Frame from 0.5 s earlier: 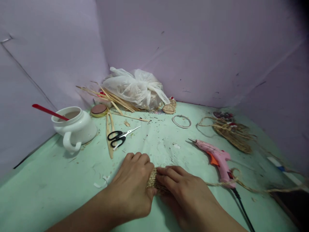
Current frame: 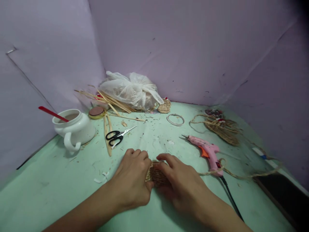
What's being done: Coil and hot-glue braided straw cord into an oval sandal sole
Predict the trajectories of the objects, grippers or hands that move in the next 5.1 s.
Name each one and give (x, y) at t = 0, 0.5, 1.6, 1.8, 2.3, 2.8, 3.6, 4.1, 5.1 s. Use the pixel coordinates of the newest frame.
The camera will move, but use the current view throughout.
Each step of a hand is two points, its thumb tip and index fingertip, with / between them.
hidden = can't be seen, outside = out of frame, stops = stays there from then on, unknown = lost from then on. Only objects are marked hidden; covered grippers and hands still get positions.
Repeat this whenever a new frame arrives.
coiled straw sandal sole: (154, 175) (156, 176) (153, 174) (152, 174) (156, 175) (157, 176) (159, 181) (153, 181) (152, 177)
braided straw cord: (239, 177) (239, 177) (239, 177) (239, 177) (239, 177) (239, 178) (240, 177) (218, 175) (218, 175)
left hand: (152, 183)/(152, 174) (152, 185)/(153, 171) (150, 179)/(153, 174) (152, 178)/(152, 170) (148, 182)/(152, 168) (146, 184)/(153, 171) (149, 189)/(155, 174) (148, 186)/(153, 174) (149, 187)/(152, 179)
right hand: (164, 186)/(155, 173) (166, 188)/(162, 181) (161, 185)/(160, 186) (161, 186)/(161, 186) (166, 167)/(160, 164) (166, 165)/(163, 166) (173, 171)/(162, 172) (157, 180)/(153, 176) (156, 191)/(149, 186)

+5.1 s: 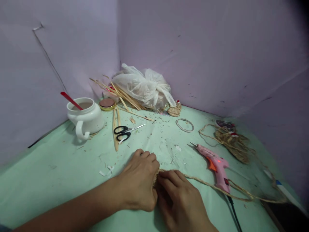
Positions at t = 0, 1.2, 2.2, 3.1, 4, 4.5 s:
coiled straw sandal sole: (157, 179) (157, 176) (157, 175) (156, 178) (160, 185) (145, 140)
braided straw cord: (232, 195) (232, 195) (232, 195) (232, 195) (232, 195) (192, 138)
left hand: (153, 190)/(157, 182) (152, 176)/(156, 180) (151, 180)/(152, 188) (150, 168)/(156, 174) (156, 182)/(154, 176) (142, 136)/(131, 128)

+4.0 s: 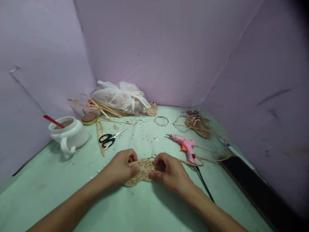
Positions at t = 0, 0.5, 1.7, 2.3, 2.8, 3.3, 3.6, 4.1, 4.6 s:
coiled straw sandal sole: (142, 171) (120, 138) (125, 146) (149, 164) (149, 171) (111, 132) (144, 163) (141, 157) (145, 162)
braided straw cord: (203, 161) (162, 130) (172, 68) (153, 127) stops
pink hot glue gun: (186, 145) (186, 145) (186, 145) (186, 145) (186, 145) (187, 147) (199, 134) (197, 148) (186, 152)
left hand: (138, 170)/(136, 166) (116, 135)/(108, 132) (115, 139)/(112, 137) (146, 160)/(138, 161) (150, 168)/(147, 167) (113, 131)/(108, 131) (141, 160)/(139, 159) (139, 157)/(139, 157) (141, 161)/(141, 160)
right hand: (154, 174)/(155, 167) (188, 142)/(185, 139) (199, 23)/(193, 12) (170, 144)/(166, 144) (155, 163)/(154, 160) (184, 154)/(189, 156) (188, 145)/(187, 142) (196, 160)/(189, 162) (189, 160)/(181, 167)

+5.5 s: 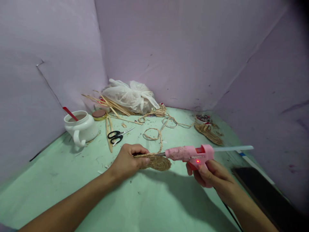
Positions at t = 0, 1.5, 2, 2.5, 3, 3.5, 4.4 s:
coiled straw sandal sole: (154, 162) (151, 157) (151, 156) (149, 154) (147, 152) (147, 149) (144, 149)
pink hot glue gun: (195, 157) (200, 154) (201, 153) (203, 152) (204, 152) (205, 150) (204, 148)
left hand: (149, 162)/(150, 160) (148, 157)/(148, 156) (148, 155)/(146, 154) (146, 153)/(145, 151) (146, 151)/(143, 150) (145, 149)/(142, 148) (143, 145)/(141, 142)
right hand: (199, 166)/(192, 174) (202, 162)/(193, 168) (203, 161)/(192, 164) (205, 161)/(198, 167) (206, 159)/(201, 168) (208, 159)/(200, 166) (205, 152)/(197, 159)

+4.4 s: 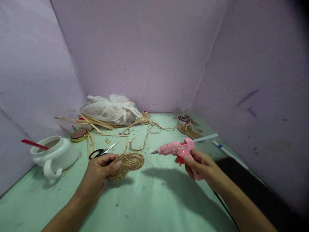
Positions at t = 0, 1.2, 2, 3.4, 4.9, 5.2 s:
coiled straw sandal sole: (125, 165) (124, 183) (125, 178) (130, 176) (127, 172) (131, 175)
braided straw cord: (147, 134) (141, 141) (150, 142) (157, 139) (160, 139) (160, 141)
left hand: (123, 162)/(122, 159) (124, 178)/(126, 179) (125, 174)/(125, 174) (130, 168)/(128, 170) (128, 165)/(126, 165) (132, 171)/(130, 178)
right hand: (182, 155)/(179, 163) (141, 162)/(136, 166) (149, 167)/(144, 171) (151, 169)/(149, 170) (154, 171)/(147, 175) (154, 170)/(149, 176)

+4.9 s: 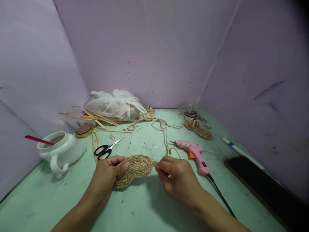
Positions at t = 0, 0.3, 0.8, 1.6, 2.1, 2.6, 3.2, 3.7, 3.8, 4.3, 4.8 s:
coiled straw sandal sole: (132, 170) (136, 173) (143, 181) (135, 179) (137, 180) (140, 179) (139, 178) stops
left hand: (134, 163)/(131, 163) (138, 169)/(135, 176) (150, 195)/(142, 169) (125, 172)/(125, 164) (131, 191)/(133, 182) (141, 192)/(139, 175) (139, 188)/(138, 173) (133, 189)/(138, 176) stops
right hand: (160, 170)/(153, 173) (160, 168)/(155, 174) (154, 181)/(152, 173) (157, 176)/(153, 167) (149, 186)/(143, 181) (148, 185)/(143, 182) (149, 184)/(139, 178) (146, 191)/(137, 184) (143, 187)/(137, 183) (145, 185)/(139, 182) (150, 182)/(142, 185)

